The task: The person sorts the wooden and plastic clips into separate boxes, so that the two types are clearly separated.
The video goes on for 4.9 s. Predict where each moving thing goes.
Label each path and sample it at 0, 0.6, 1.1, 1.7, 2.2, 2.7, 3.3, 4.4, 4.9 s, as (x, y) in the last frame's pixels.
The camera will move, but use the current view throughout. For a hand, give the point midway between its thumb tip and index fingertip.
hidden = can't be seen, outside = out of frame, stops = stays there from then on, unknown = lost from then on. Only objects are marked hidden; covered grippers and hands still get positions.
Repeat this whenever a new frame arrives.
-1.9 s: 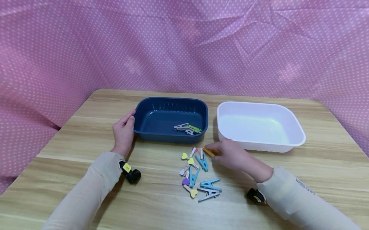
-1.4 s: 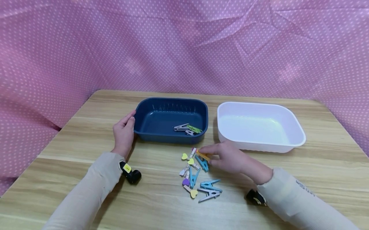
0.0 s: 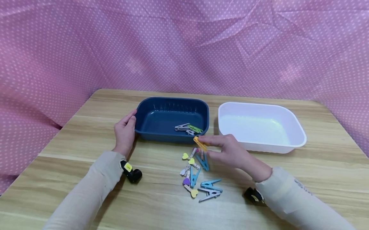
orange plastic clothespin: (201, 144) (200, 135) (194, 127) (191, 120) (191, 117) (179, 132) stops
right hand: (199, 146) (196, 138) (192, 130) (188, 122) (188, 120) (191, 119) (193, 121) (198, 132) (196, 139)

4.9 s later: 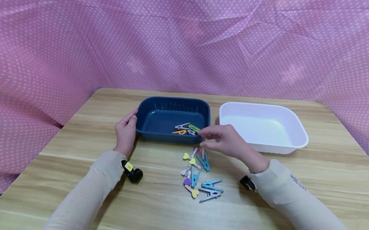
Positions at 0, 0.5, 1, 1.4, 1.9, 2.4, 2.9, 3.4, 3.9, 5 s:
blue plastic clothespin: (205, 163) (205, 163) (205, 163) (205, 163) (203, 160) (204, 158) (205, 156) (206, 154) (205, 154) (205, 148)
right hand: (197, 139) (195, 147) (196, 156) (196, 159) (195, 160) (197, 157) (200, 156) (198, 154) (197, 153) (200, 145)

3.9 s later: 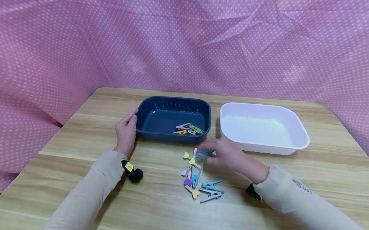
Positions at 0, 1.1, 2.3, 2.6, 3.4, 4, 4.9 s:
blue plastic clothespin: (206, 154) (206, 148) (201, 129) (198, 123) (195, 117) hidden hidden
right hand: (198, 153) (200, 145) (199, 130) (197, 124) (194, 118) (195, 117) (200, 124)

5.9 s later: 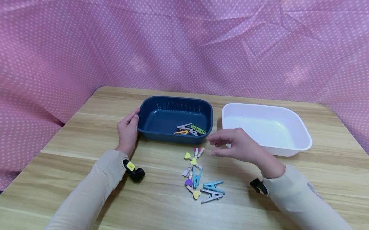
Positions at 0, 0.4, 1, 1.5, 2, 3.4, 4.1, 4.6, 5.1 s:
blue plastic clothespin: (213, 187) (213, 187) (213, 187) (213, 187) (213, 188) (212, 173) (208, 162) (205, 151) (202, 134)
right hand: (206, 147) (210, 164) (212, 179) (211, 185) (210, 185) (207, 170) (205, 159) (204, 149) (203, 132)

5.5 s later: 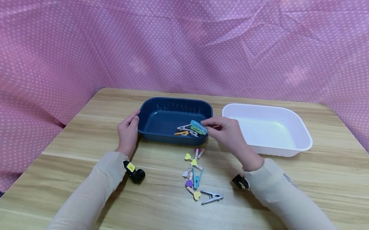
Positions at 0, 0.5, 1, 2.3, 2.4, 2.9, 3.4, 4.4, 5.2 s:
blue plastic clothespin: (199, 127) (195, 120) (187, 133) stops
right hand: (201, 125) (197, 117) (199, 118) (205, 139) (205, 141) (205, 155) (206, 169) (204, 192) (203, 195)

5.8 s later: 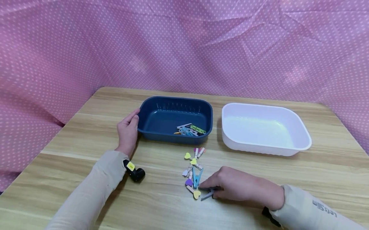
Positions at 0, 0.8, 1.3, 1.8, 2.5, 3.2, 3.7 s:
gray plastic clothespin: (210, 192) (211, 188) (210, 183) (209, 170) (207, 154) (203, 136) (200, 124)
right hand: (202, 191) (205, 188) (206, 182) (205, 170) (202, 153) (199, 135) (199, 124)

